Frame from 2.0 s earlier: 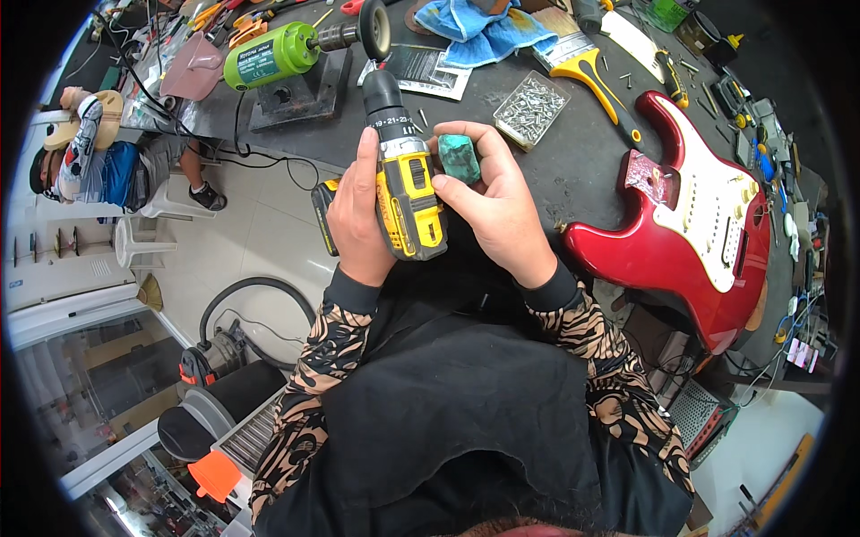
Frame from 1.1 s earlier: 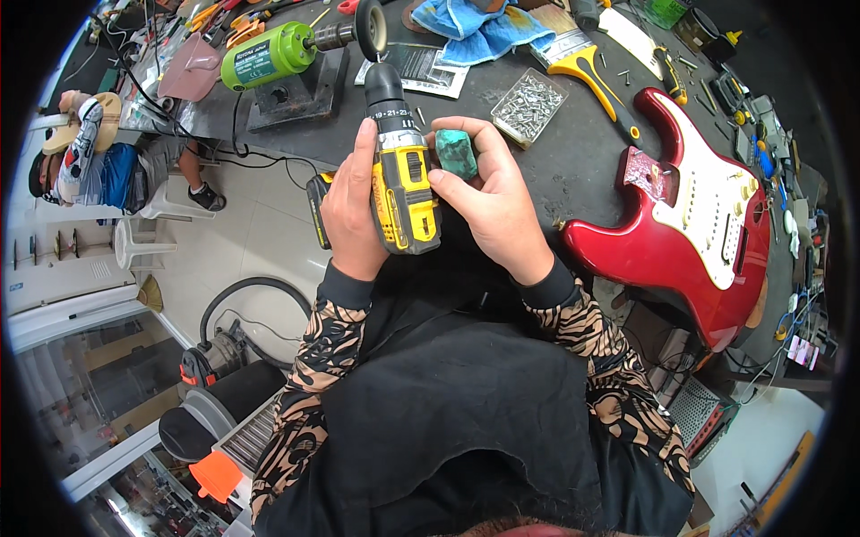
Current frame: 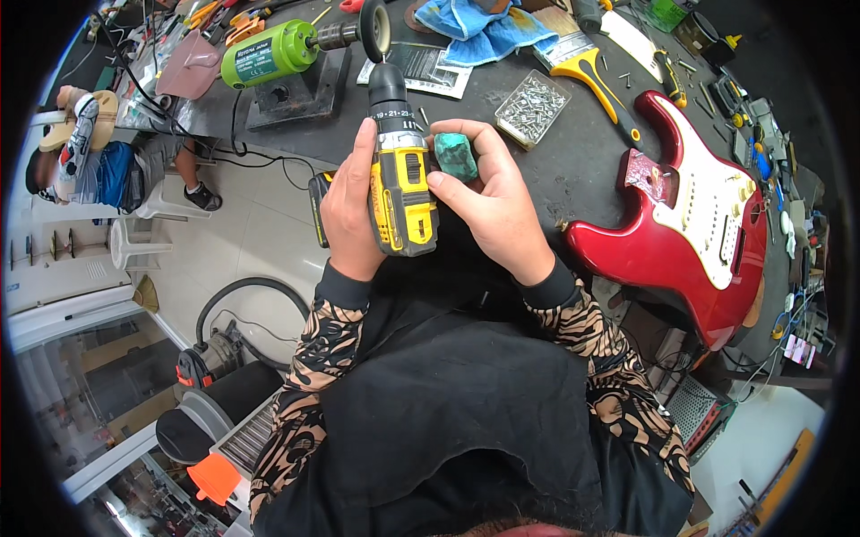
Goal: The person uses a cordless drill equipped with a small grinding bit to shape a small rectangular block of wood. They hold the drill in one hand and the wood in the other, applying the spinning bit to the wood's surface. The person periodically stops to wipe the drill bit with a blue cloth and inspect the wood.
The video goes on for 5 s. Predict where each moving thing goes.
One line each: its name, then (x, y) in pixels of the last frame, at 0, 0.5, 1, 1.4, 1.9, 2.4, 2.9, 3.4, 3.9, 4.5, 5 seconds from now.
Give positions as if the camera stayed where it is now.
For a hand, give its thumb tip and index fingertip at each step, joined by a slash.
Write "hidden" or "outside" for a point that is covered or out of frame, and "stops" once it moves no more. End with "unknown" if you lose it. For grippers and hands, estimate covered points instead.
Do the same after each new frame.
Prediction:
yellow and black cordless drill: (400, 180) (390, 179) (385, 179) (374, 192) (297, 193) (315, 168) (364, 127) (363, 133) (360, 136) (325, 184) (375, 258)
small green block: (454, 156) (449, 159) (447, 160) (449, 156) (451, 137) (465, 140) stops
blue cloth: (478, 28) (478, 28) (478, 28) (478, 28) (478, 28) (481, 23) (464, 59) (465, 65) (479, 73) (459, 15) (459, 15)
small metal screw: (384, 58) (382, 62) (380, 67) (378, 71) (362, 113) hidden hidden hidden hidden (358, 127) (512, 158)
left hand: (405, 180)/(362, 122) (402, 179)/(353, 123) (410, 180)/(351, 119) (388, 187)/(337, 138) (292, 225)/(330, 180) (334, 183)/(359, 168) (385, 145)/(413, 139) (382, 154)/(407, 141) (363, 161)/(402, 143) (309, 218)/(379, 169) (424, 289)/(422, 233)
right hand: (433, 174)/(434, 130) (427, 179)/(429, 133) (424, 181)/(426, 136) (431, 175)/(435, 127) (469, 131)/(463, 94) (503, 5)/(507, 1) (513, 65)/(493, 66) (493, 74)/(495, 77) (499, 67)/(502, 80) (484, 95)/(469, 36) (453, 141)/(423, 187)

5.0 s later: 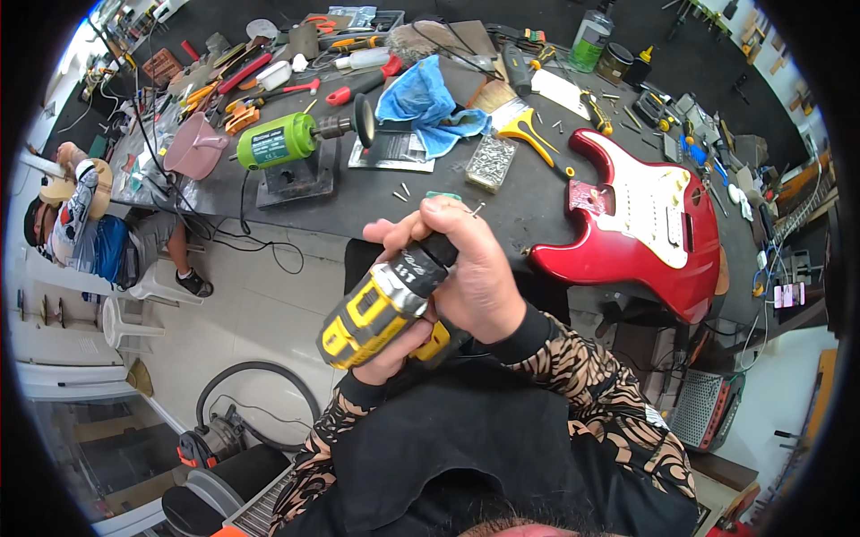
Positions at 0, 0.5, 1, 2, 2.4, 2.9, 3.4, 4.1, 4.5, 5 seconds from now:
yellow and black cordless drill: (383, 303) (380, 284) (380, 344) (353, 345) (323, 318) (300, 314) (373, 341) (410, 362) (419, 365) (432, 366)
small metal screw: (406, 189) (406, 189) (406, 189) (406, 189) (406, 189) (417, 202) (431, 218) (464, 235) (469, 245) (475, 251)
left hand: (425, 323)/(418, 279) (418, 310)/(418, 273) (382, 374)/(399, 296) (374, 371)/(366, 309) (351, 346)/(333, 281) (328, 337)/(316, 282) (407, 347)/(353, 295) (397, 328)/(380, 313) (414, 342)/(397, 318) (418, 340)/(420, 317)
right hand: (436, 198)/(419, 232) (482, 189)/(447, 187) (452, 279)/(431, 295) (554, 95)/(558, 92) (477, 163)/(479, 152) (411, 190)/(408, 180) (442, 203)/(421, 199) (479, 223)/(455, 217) (487, 227)/(459, 218) (447, 250)/(424, 233)

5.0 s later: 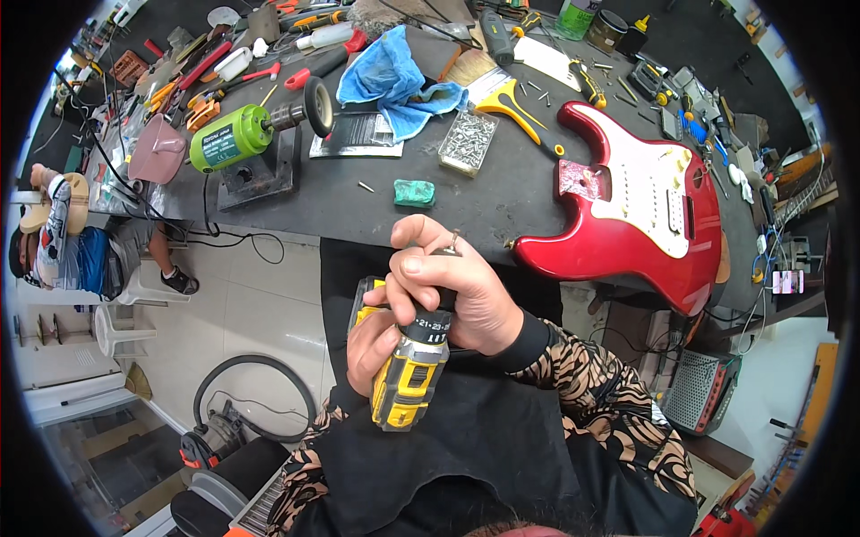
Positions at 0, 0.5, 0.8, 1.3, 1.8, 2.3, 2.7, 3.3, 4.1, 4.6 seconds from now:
yellow and black cordless drill: (413, 368) (349, 345) (296, 309) (309, 298) (311, 298) (292, 292) (288, 289) (289, 289) (297, 288) (296, 287)
blue cloth: (392, 79) (392, 79) (392, 79) (392, 79) (392, 79) (392, 79) (392, 79) (392, 79) (389, 63) (446, 42)
small metal screw: (454, 240) (375, 205) (344, 201) (381, 206) (383, 206) (354, 193) (352, 192) (352, 198) (370, 196) (369, 194)
dark brown sanding block: (434, 56) (434, 56) (434, 56) (434, 56) (434, 56) (434, 56) (434, 56) (434, 56) (428, 42) (506, 12)
left hand: (396, 341)/(397, 316) (367, 327)/(309, 308) (332, 320)/(284, 266) (343, 314)/(310, 253) (348, 312)/(315, 255) (326, 309)/(315, 262) (318, 305)/(321, 269) (318, 306)/(323, 276) (326, 308)/(332, 269) (327, 304)/(328, 263)
right hand: (414, 255)/(389, 234) (413, 178)/(417, 138) (415, 206)/(417, 180) (400, 216)/(403, 182) (402, 220)/(408, 189) (415, 204)/(419, 173) (431, 140)/(431, 120) (456, 77)/(455, 44) (444, 10)/(456, 3) outside

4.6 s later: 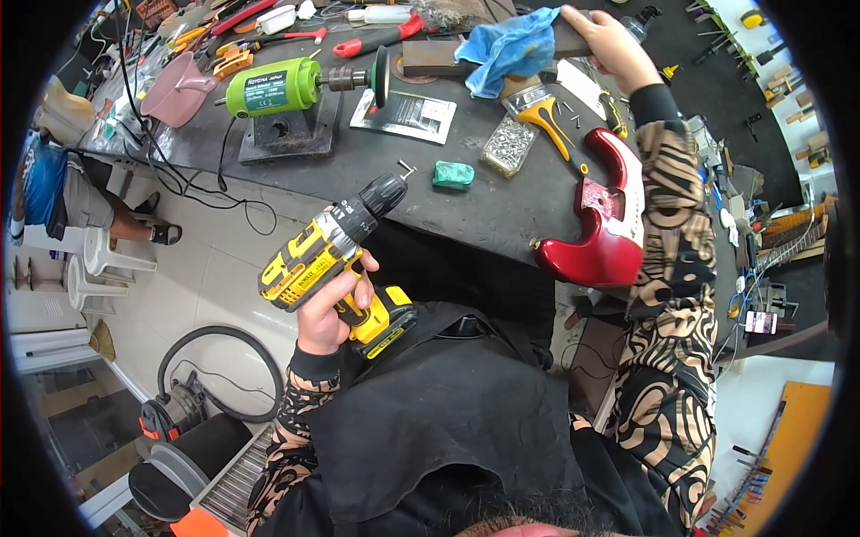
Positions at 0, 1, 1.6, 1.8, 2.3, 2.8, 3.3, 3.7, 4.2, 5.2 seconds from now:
yellow and black cordless drill: (314, 254) (298, 189) (299, 189) (298, 191) (299, 191) (300, 188) (298, 195) (304, 200) (310, 211) (346, 218)
small green block: (453, 176) (453, 176) (453, 176) (453, 176) (453, 176) (453, 176) (453, 176) (449, 173) (421, 112) (412, 90)
blue cloth: (508, 48) (535, 69) (532, 70) (527, 68) (515, 74) (517, 59) (494, 73) stops
small metal screw: (408, 173) hidden hidden hidden (382, 109) (381, 108) (373, 112) (378, 112) (379, 112) hidden
dark brown sanding block: (568, 36) (574, 29) (565, 25) (560, 20) (508, 31) hidden hidden hidden hidden hidden
left hand: (347, 275)/(352, 234) (323, 203)/(336, 186) (323, 201)/(338, 184) (322, 202)/(337, 185) (324, 204)/(338, 187) (324, 201)/(340, 184) (320, 207)/(336, 188) (327, 212)/(338, 191) (344, 216)/(337, 183) (379, 216)/(333, 177)
right hand: (580, 23)/(585, 22) (571, 33)/(587, 17) (566, 29)/(576, 5) (564, 25)/outside (536, 34)/(528, 12) outside (488, 158)/(481, 129) (461, 192)/(463, 168) (417, 119)/(432, 101) (403, 103)/(425, 87)

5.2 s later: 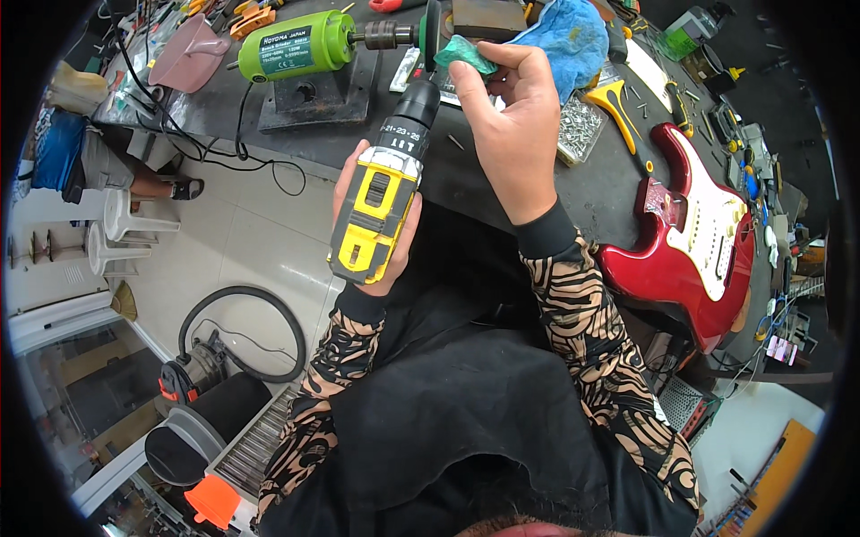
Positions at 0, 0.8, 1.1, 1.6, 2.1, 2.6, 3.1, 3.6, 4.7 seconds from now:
yellow and black cordless drill: (380, 199) (393, 204) (402, 209) (424, 210) (435, 212) (439, 212) (439, 211) stops
left hand: (417, 197)/(365, 152) (422, 193)/(374, 154) (423, 198)/(376, 159) (438, 206)/(391, 162) (441, 208)/(398, 163) (442, 203)/(402, 159) (441, 202)/(403, 159) (440, 199)/(411, 158) (429, 196)/(420, 157)
right hand: (453, 70)/(479, 52) (463, 68)/(488, 57) (464, 69)/(491, 56) (466, 69)/(493, 57) (468, 70)/(495, 59) (449, 72)/(479, 60) (450, 70)/(482, 61) (465, 67)/(490, 59) (476, 68)/(495, 62)

